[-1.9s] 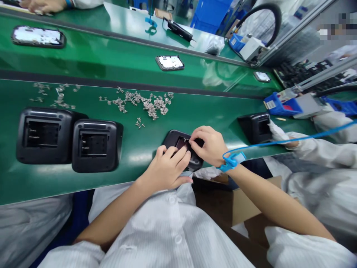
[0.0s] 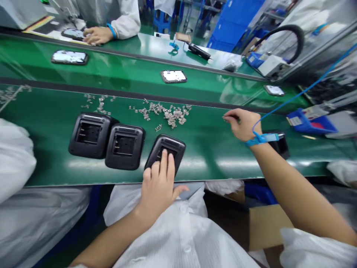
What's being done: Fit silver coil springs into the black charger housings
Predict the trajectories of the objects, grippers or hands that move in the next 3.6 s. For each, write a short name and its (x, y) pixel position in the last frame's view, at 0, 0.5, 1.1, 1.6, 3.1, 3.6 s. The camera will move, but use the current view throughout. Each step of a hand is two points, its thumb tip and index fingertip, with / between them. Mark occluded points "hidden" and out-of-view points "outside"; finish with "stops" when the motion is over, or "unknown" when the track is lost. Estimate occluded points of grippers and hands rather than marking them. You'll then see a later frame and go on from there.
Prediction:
black charger housing: (166, 156) (158, 149) stops
black charger housing: (277, 145) (243, 153) (211, 160) stops
left hand: (185, 184)/(171, 156) (212, 191)/(207, 167) (223, 192)/(216, 163) (224, 192)/(216, 165) (225, 186)/(217, 165) (225, 185)/(217, 165)

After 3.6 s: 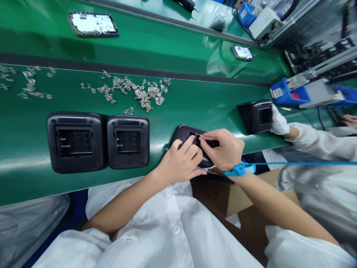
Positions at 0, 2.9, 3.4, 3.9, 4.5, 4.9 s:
black charger housing: (191, 146) (110, 139) stops
black charger housing: (257, 117) (257, 117) (257, 117) (257, 117) (202, 126) (179, 141)
left hand: (206, 172)/(198, 151) (150, 197)/(153, 181) (146, 184)/(155, 179) (178, 161)/(165, 153) (181, 165)/(174, 141) (188, 180)/(183, 152)

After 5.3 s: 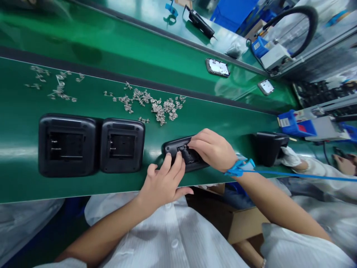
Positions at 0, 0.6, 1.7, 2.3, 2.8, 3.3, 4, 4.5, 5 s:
black charger housing: (185, 154) (184, 155) (169, 164) (167, 159) (141, 153) (127, 151) (81, 139) (78, 139) (75, 139)
black charger housing: (271, 148) (271, 148) (271, 148) (271, 148) (271, 148) (271, 148) (271, 148) (271, 148) (232, 144)
silver coil spring: hidden hidden hidden hidden (168, 102) (192, 72) (208, 84) hidden hidden
left hand: (192, 190)/(184, 161) (193, 186)/(182, 163) (182, 192)/(173, 170) (182, 184)/(169, 165) (156, 172)/(144, 157) (135, 170)/(128, 156) (91, 155)/(85, 145) unknown
right hand: (193, 146)/(187, 148) (192, 146)/(185, 147) (155, 122)/(155, 117) (153, 114)/(153, 116) (170, 104)/(166, 104) (186, 80)/(188, 77) (207, 85)/(208, 85) (253, 112)/(252, 116) (219, 141)/(218, 143)

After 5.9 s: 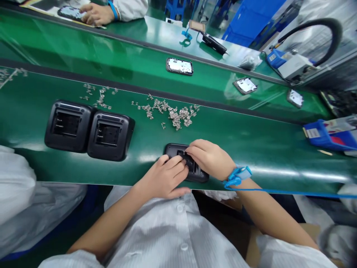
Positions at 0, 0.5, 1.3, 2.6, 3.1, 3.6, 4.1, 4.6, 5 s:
black charger housing: (186, 162) (186, 160) (174, 169) (145, 141) stops
black charger housing: hidden (312, 165) (312, 165) (312, 165) (294, 156) (229, 160) (207, 164) (203, 161) (204, 161)
left hand: (190, 190)/(188, 170) (192, 189)/(188, 170) (182, 198)/(174, 172) unknown
right hand: (190, 152)/(187, 154) (192, 153)/(187, 155) (175, 132)/(175, 132) (197, 142)/(192, 137) (299, 151)/(285, 155) (228, 150)/(221, 149) (210, 155)/(208, 156) (207, 154)/(204, 156) (208, 156)/(203, 156)

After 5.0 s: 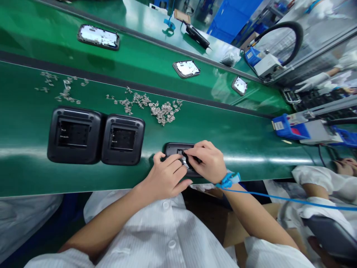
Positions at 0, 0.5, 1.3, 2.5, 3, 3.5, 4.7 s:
black charger housing: (183, 159) (180, 163) (159, 148) (126, 148) stops
left hand: (190, 178)/(182, 173) (185, 190)/(181, 176) (185, 175)/(168, 155) (160, 140)/(160, 136) (176, 133)/(173, 131) (171, 136)/(170, 137) (190, 156)/(189, 153)
right hand: (189, 153)/(185, 153) (196, 132)/(195, 132) (177, 113)/(176, 114) (162, 125)/(161, 122) (176, 126)/(176, 124) (176, 132)/(173, 128) (190, 113)/(185, 110)

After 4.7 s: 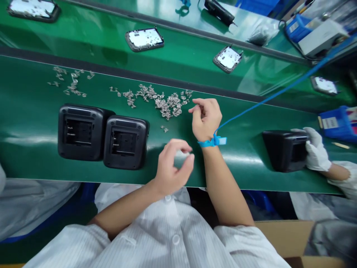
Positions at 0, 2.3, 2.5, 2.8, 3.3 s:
black charger housing: (286, 150) hidden (282, 150) (273, 150) (213, 151)

